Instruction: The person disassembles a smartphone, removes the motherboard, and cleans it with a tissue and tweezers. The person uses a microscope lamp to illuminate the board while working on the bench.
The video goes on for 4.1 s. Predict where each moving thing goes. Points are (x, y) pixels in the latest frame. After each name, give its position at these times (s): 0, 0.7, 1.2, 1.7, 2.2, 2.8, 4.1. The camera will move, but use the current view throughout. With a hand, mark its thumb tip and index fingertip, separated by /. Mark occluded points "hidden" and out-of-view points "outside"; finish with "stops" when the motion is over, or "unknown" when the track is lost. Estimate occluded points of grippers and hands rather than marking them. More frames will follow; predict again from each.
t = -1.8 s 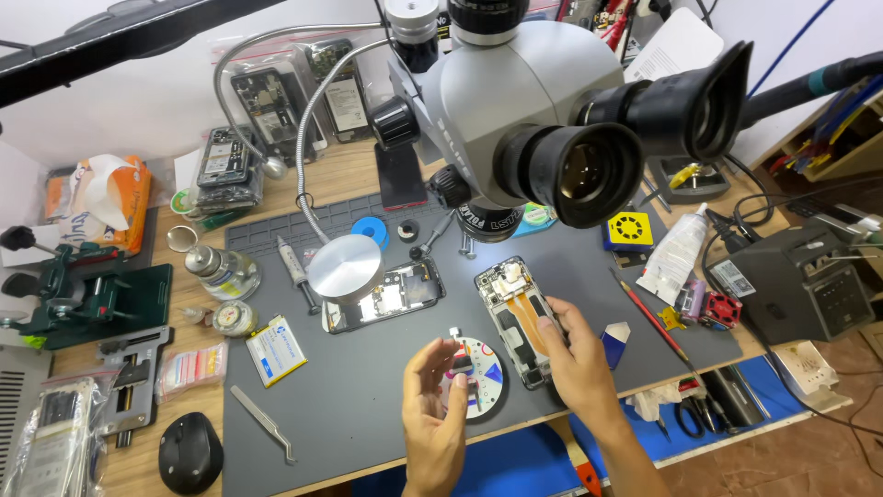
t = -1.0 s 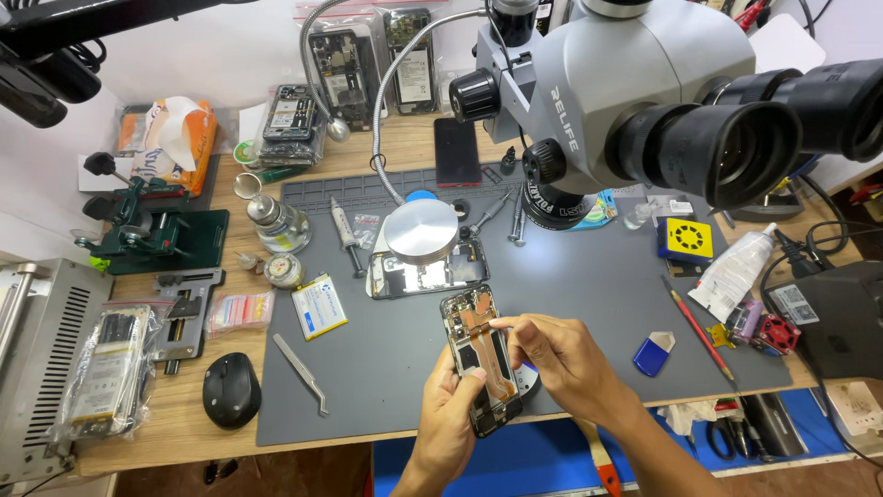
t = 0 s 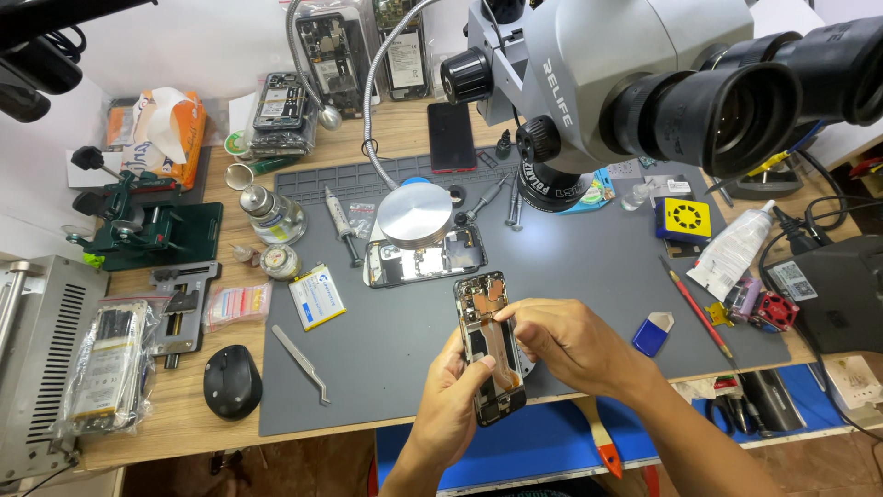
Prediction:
opened smartphone with exposed motherboard: (490, 347) (494, 345) (512, 359) (509, 353) (503, 353) (507, 355) (499, 352)
left hand: (494, 357)/(503, 328) (499, 356)/(509, 313) (514, 374)/(525, 343) (513, 366)/(527, 335) (505, 369)/(517, 328) (509, 371)/(523, 340) (495, 331)/(502, 309)
right hand: (524, 326)/(536, 351) (515, 371)/(524, 378) (556, 326)/(556, 354) (549, 348)/(530, 370) (549, 319)/(511, 331) (531, 295)/(541, 348) (518, 332)/(508, 315)

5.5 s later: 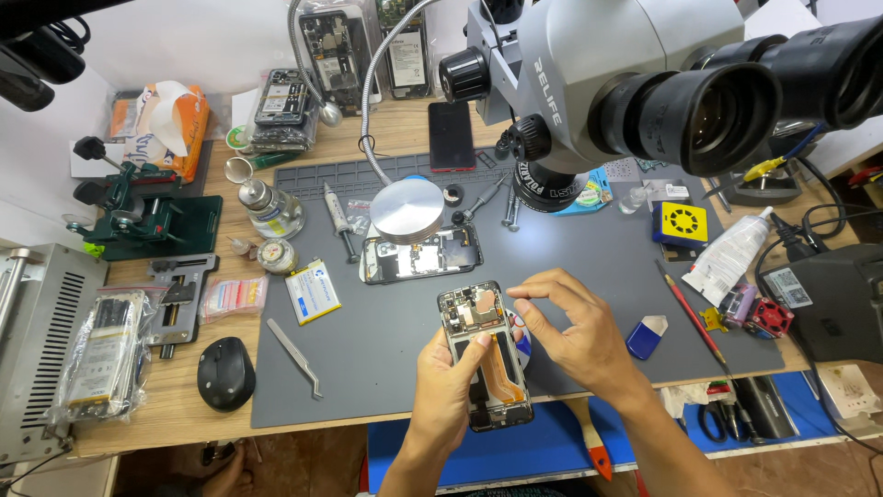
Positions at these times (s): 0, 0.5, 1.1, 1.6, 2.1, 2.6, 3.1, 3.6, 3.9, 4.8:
opened smartphone with exposed motherboard: (484, 355) (431, 338) (447, 346) (467, 332) (462, 335) stops
round white board holder with colorful print: (517, 340) (517, 340) (573, 287) (561, 285) stops
thin red-handled pry knife: (693, 318) (693, 318) (693, 318) (682, 293) (566, 318) (529, 324) (525, 327) (522, 327) (515, 329) (531, 318)
left hand: (486, 331)/(491, 306) (433, 315)/(437, 296) (459, 338)/(453, 316) (473, 333)/(467, 289) (466, 366)/(456, 302) (462, 369)/(450, 308) stops
right hand: (520, 304)/(510, 296) (528, 309)/(525, 286) (539, 316)/(567, 259) (679, 304)/(691, 306) (570, 323)/(563, 315) (534, 328)/(538, 325) (536, 330)/(539, 327) (538, 334)/(541, 333) (541, 338)/(536, 337) (547, 322)/(549, 321)

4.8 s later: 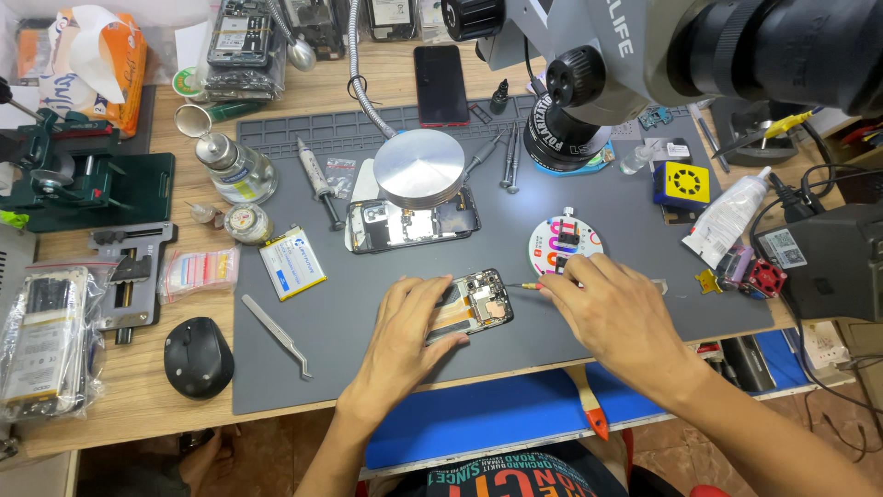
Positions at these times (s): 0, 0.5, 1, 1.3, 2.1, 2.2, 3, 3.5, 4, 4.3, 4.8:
opened smartphone with exposed motherboard: (455, 308) (455, 308) (429, 275) (433, 284) (441, 282) (443, 283) (441, 284) (443, 285) (440, 292) (439, 296) (443, 303)
thin red-handled pry knife: (544, 287) (558, 297) (547, 283) (507, 262) (479, 263) (478, 262) (478, 263) (474, 265) (509, 264) (532, 263) (575, 262)
left hand: (460, 339)/(448, 279) (443, 311)/(440, 272) (415, 278)/(424, 245) (423, 254)/(431, 235) (443, 266)/(448, 252) (446, 269)/(451, 254) (446, 268)/(451, 239) (450, 274)/(451, 251) (445, 277)/(447, 252) (445, 278)/(450, 262) (449, 276)/(453, 250)
right hand: (553, 290)/(555, 288) (553, 300)/(541, 295) (524, 282)/(507, 269) (485, 259)/(468, 245) (457, 248)/(459, 247) (451, 246)/(455, 244) (455, 248)/(459, 248) (457, 254)/(460, 249) (453, 249)/(459, 250) (456, 260)/(456, 242) (460, 255)/(457, 244)

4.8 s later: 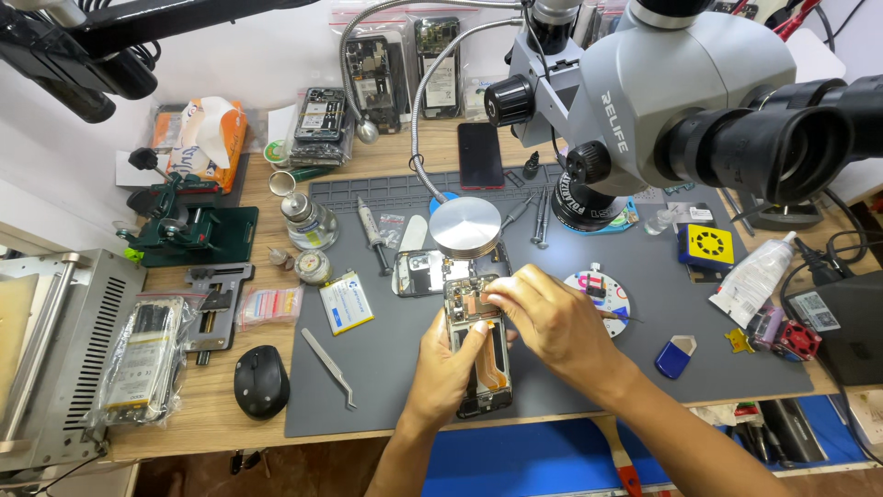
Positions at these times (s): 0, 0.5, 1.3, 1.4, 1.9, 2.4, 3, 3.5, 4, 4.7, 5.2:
thin red-handled pry knife: (596, 311) (615, 323) (605, 305) (606, 307) (607, 308) (606, 302) (602, 295) (607, 324) (607, 324) (605, 331) (587, 287)
left hand: (484, 320)/(488, 298) (484, 323)/(492, 309) (486, 332)/(494, 317) (486, 332)/(490, 317) (484, 336)/(493, 325) (484, 338)/(494, 322) (484, 330)/(493, 309) (489, 328)/(494, 310) (489, 330)/(495, 314) (483, 332)/(491, 319) (480, 332)/(486, 306)
right hand: (495, 302)/(492, 292) (501, 303)/(494, 292) (496, 297)/(504, 301) (513, 307)/(496, 297) (500, 308)/(505, 309) (516, 303)/(497, 299) (505, 297)/(503, 284) (503, 305)/(500, 305) (498, 303)/(498, 302) (495, 306)/(494, 302) (516, 306)/(498, 290)

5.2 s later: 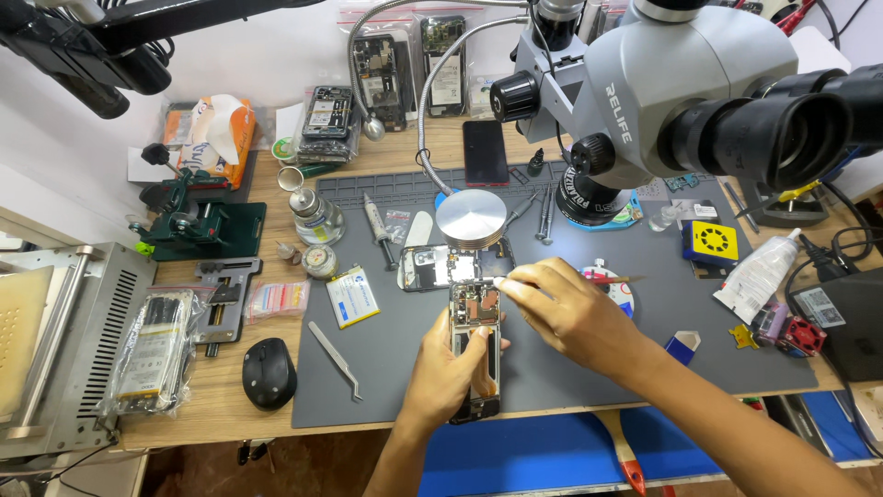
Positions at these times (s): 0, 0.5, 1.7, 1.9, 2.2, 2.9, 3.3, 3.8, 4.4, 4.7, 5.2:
thin red-handled pry knife: (590, 280) (633, 324) (617, 293) (615, 292) (610, 297) (609, 305) (610, 304) (608, 304) (606, 301) (508, 307) (586, 286)
left hand: (485, 325)/(490, 300) (488, 319)/(491, 299) (487, 326)/(492, 303) (484, 325)/(490, 314) (485, 326)/(491, 313) (486, 326)/(493, 314) (487, 326)/(494, 317) (488, 325)/(495, 313) (493, 324)/(501, 310) (496, 331)/(500, 320) (497, 336)/(502, 330)
right hand: (520, 299)/(502, 283) (523, 304)/(521, 298) (509, 295)/(529, 301) (505, 294)/(524, 301) (504, 300)/(521, 298) (508, 299)/(521, 303) (510, 299)/(515, 288) (518, 299)/(514, 298) (516, 307)/(511, 289) (504, 305)/(500, 301) (501, 304)/(507, 304)

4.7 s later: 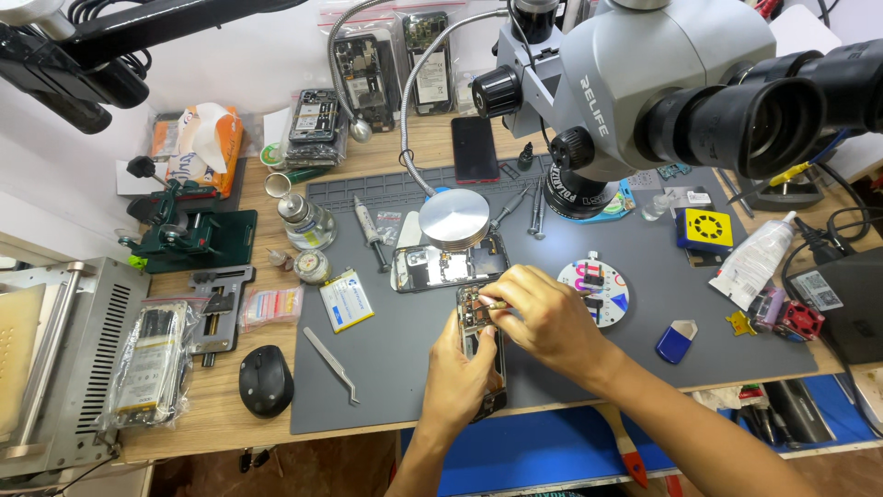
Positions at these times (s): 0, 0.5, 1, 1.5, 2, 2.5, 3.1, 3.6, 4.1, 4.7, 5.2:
opened smartphone with exposed motherboard: (481, 351) (484, 353) (486, 352) (479, 348) (480, 349) (479, 349) (475, 345) (473, 346) (473, 345) (470, 348) (457, 343)
thin red-handled pry knife: (499, 305) (577, 281) (573, 280) (513, 291) (507, 295) (505, 296) (532, 297) (592, 304) (593, 304) (612, 303) (588, 397)
left hand: (489, 330)/(492, 319) (490, 334)/(495, 328) (491, 332)/(498, 314) (485, 324)/(491, 305) (485, 325)/(490, 304) (484, 326)/(490, 304) (479, 325)/(489, 313) (477, 327)/(484, 316) (478, 326)/(485, 313) (473, 320)/(479, 299) (464, 318)/(459, 302)
right hand: (495, 303)/(491, 299) (493, 302)/(498, 302) (497, 304)/(503, 304) (522, 301)/(517, 289) (510, 298)/(516, 293) (508, 297)/(514, 292) (498, 301)/(511, 297) (490, 304)/(502, 296) (495, 299)/(502, 297) (512, 293)/(514, 288) (576, 400)/(576, 398)

